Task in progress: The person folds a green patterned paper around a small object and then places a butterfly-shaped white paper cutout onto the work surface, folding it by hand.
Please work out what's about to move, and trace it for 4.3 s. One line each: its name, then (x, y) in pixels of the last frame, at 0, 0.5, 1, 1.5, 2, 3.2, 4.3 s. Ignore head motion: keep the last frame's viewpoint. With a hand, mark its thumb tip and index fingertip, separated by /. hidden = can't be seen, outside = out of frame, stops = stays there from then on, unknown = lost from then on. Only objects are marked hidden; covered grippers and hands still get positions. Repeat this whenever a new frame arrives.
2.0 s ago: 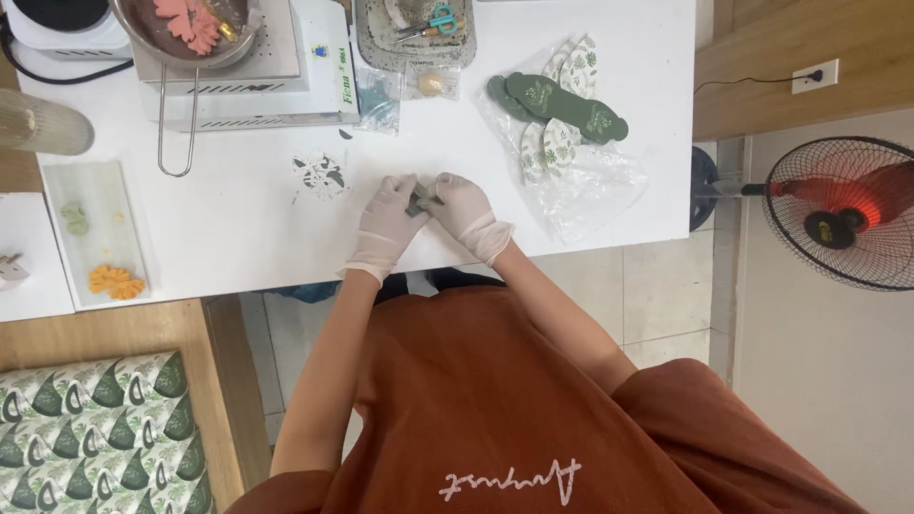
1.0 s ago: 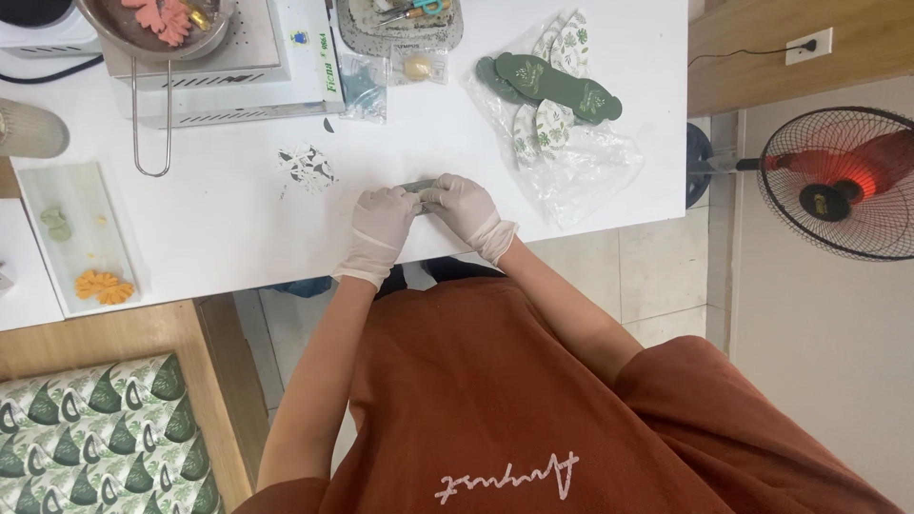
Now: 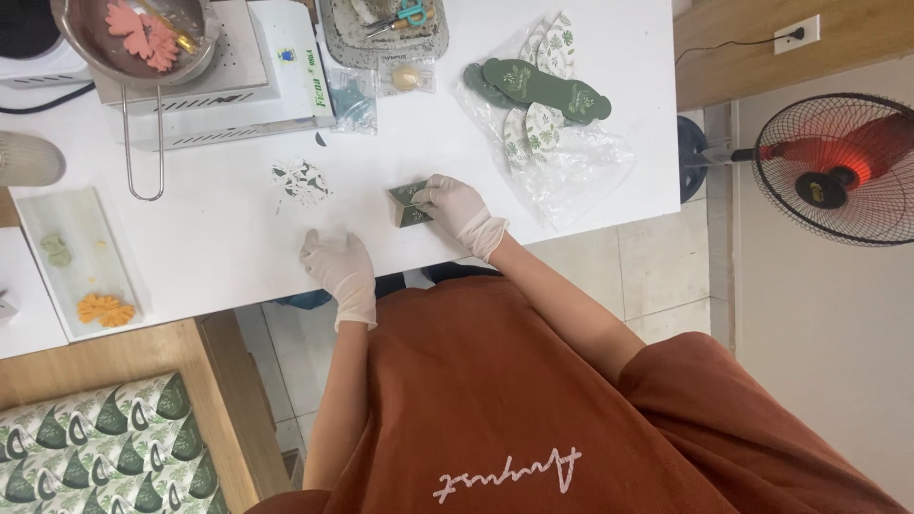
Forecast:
green leaf-patterned folded paper box: (411, 204) (409, 211) (412, 219) (413, 216) (415, 204) (427, 212) (434, 211)
left hand: (351, 236)/(309, 233) (350, 232)/(329, 224) (365, 238)/(363, 247) (373, 222)/(356, 203) (409, 219)/(409, 191) (423, 222)/(415, 212) (430, 221)/(425, 214)
right hand: (424, 209)/(418, 202) (425, 221)/(417, 216) (432, 219)/(424, 211) (426, 208)/(421, 203) (422, 209)/(419, 202) (432, 215)/(430, 205) (447, 201)/(448, 203)

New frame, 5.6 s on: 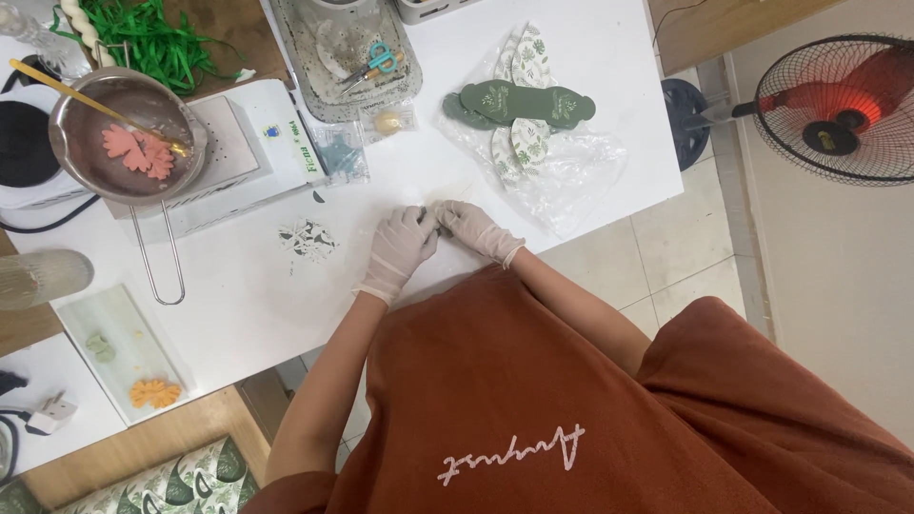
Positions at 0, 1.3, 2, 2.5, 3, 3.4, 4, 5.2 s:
green leaf-patterned folded paper box: (431, 220) (433, 228) (436, 228) (439, 228) (394, 230) (388, 229) (405, 214) (413, 210)
left hand: (432, 231)/(429, 217) (437, 237)/(437, 235) (440, 244)/(437, 236) (437, 244)/(435, 221) (389, 240)/(348, 205) (405, 267)/(399, 271) (371, 245)/(370, 247) (407, 225)/(400, 198)
right hand: (437, 210)/(434, 223) (436, 234)/(428, 226) (437, 238)/(436, 234) (439, 229)/(450, 221) (403, 233)/(389, 201) (415, 233)/(387, 229) (425, 212)/(419, 206) (412, 217)/(407, 205)

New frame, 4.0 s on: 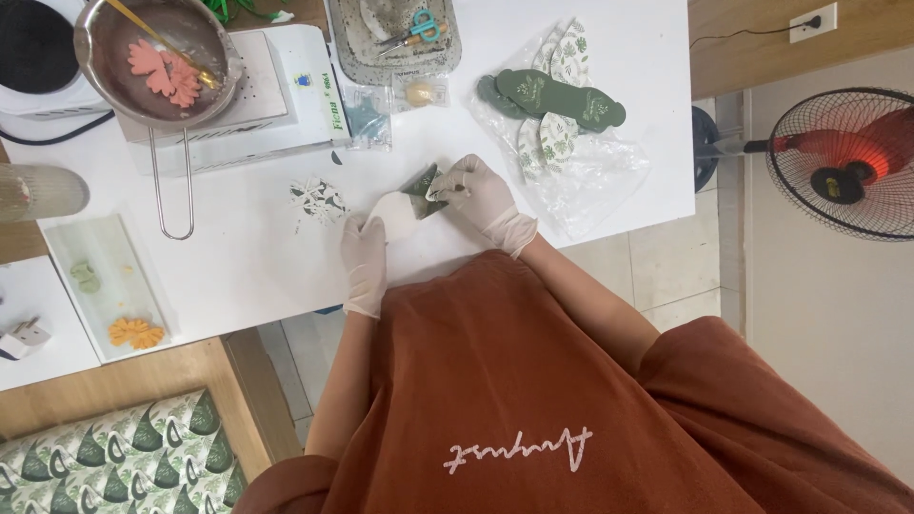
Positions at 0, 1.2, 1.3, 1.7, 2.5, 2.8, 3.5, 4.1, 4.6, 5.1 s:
green leaf-patterned folded paper box: (421, 194) (430, 192) (428, 192) (427, 194) (444, 190) (441, 194) (432, 199) (439, 200) (444, 209) (431, 211)
left hand: (380, 222)/(377, 223) (420, 206)/(418, 177) (420, 207)/(419, 180) (422, 206)/(415, 183) (439, 204)/(432, 193) (421, 203)/(426, 199) (427, 207)/(427, 202) (442, 214)/(439, 197) (457, 214)/(436, 201) (547, 266)/(523, 242)
right hand: (441, 195)/(436, 188) (425, 199)/(422, 186) (426, 199)/(421, 183) (428, 203)/(426, 188) (447, 190)/(459, 190) (446, 192)/(449, 189) (443, 197)/(447, 200) (450, 192)/(443, 205) (493, 153)/(484, 179) (522, 116)/(519, 177)

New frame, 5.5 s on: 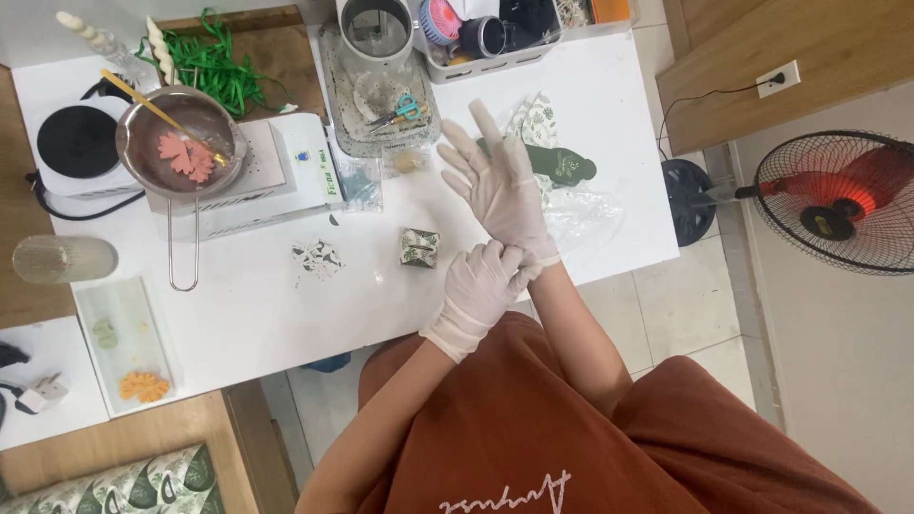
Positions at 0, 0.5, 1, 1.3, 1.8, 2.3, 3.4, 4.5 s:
green leaf-patterned folded paper box: (418, 248) (418, 248) (402, 255) (397, 267) (315, 409) outside outside outside
left hand: (537, 267)/(515, 261) (537, 279)/(536, 270) (443, 298)/(385, 266) (400, 320)/(356, 313) (363, 376)/(299, 366) (72, 467)/outside (164, 355)/(149, 340) (392, 276)/(369, 254)
right hand: (510, 138)/(466, 109) (522, 137)/(503, 127) (418, 258)/(418, 239) (416, 252)/(414, 243) (344, 382)/(332, 378) (197, 510)/(162, 487) (199, 505)/(222, 450) (515, 193)/(522, 153)

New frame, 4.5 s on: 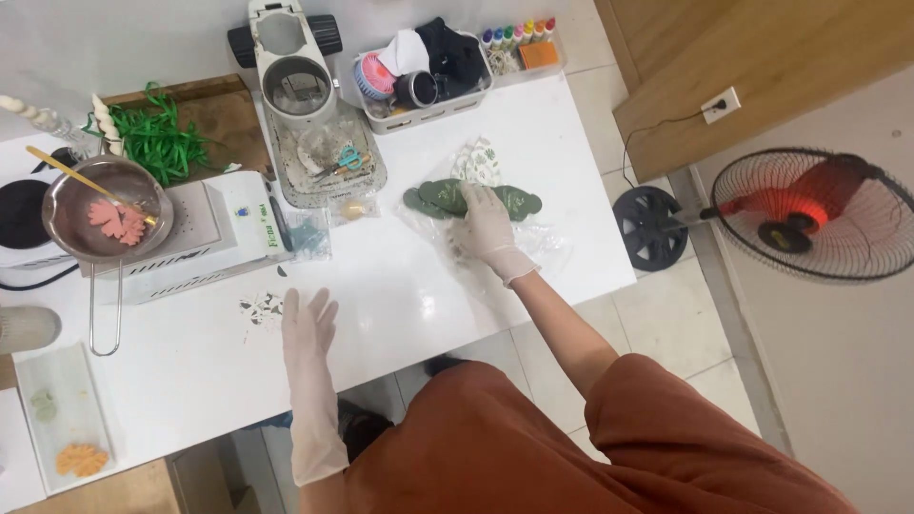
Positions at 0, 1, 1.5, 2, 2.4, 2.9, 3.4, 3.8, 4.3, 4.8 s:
butterfly-shaped green and white paper cutout: (481, 200) (376, 296) (290, 350) (279, 411) (276, 444) (267, 454) (260, 483) (192, 475) (247, 406) (275, 400)
left hand: (297, 307)/(288, 287) (327, 261)/(293, 227) (224, 312)/(219, 289) (267, 376)/(250, 351) (249, 408)/(233, 389) (238, 418)/(229, 399) (239, 426)/(217, 401) outside (123, 488)/(77, 487) (188, 385)/(165, 359)
right hand: (458, 222)/(463, 184) (384, 263)/(381, 254) (272, 295)/(248, 276) (295, 341)/(285, 351) (277, 383)/(268, 382) (267, 395)/(260, 394) (219, 353)/(216, 348) (223, 315)/(227, 309) (191, 351)/(185, 331) (208, 358)/(194, 334)

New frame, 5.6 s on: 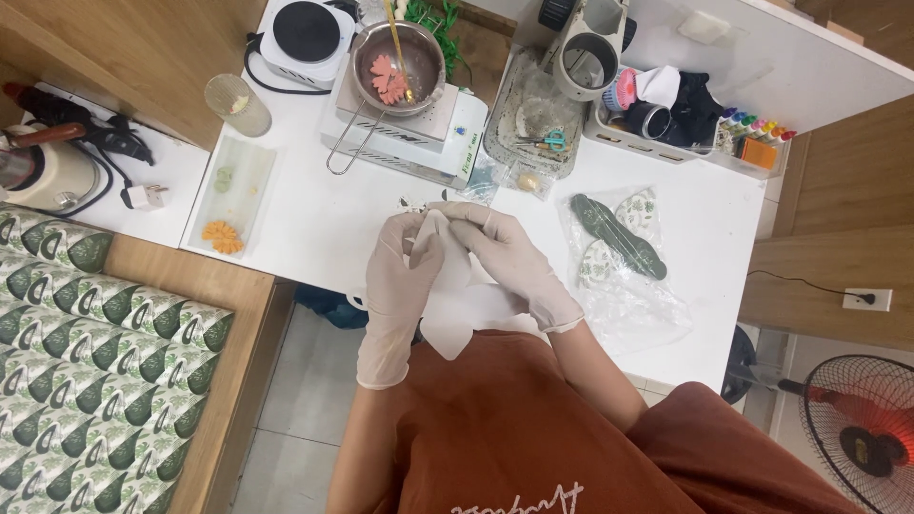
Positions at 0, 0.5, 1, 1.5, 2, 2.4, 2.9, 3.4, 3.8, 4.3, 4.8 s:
butterfly-shaped green and white paper cutout: (450, 297) (444, 302) (413, 312) (370, 271) (328, 288) (382, 278) (425, 271) (450, 280) (444, 309) (342, 301) (396, 276)
left hand: (438, 241)/(424, 221) (441, 257)/(434, 231) (424, 241)/(425, 243) (279, 230)/(295, 249) (206, 285)/(222, 262) (281, 265)/(296, 253) (381, 237)/(339, 209) (430, 239)/(420, 227) (430, 262)/(425, 239) (269, 280)/(255, 272) (312, 246)/(262, 237)
right hand: (456, 230)/(435, 211) (459, 245)/(445, 229) (440, 258)/(447, 240) (431, 259)/(433, 240) (428, 199)/(416, 198) (439, 202)/(418, 191) (442, 229)/(428, 216) (460, 231)/(445, 231) (446, 250)/(431, 228) (418, 210)/(415, 199) (425, 217)/(418, 208)

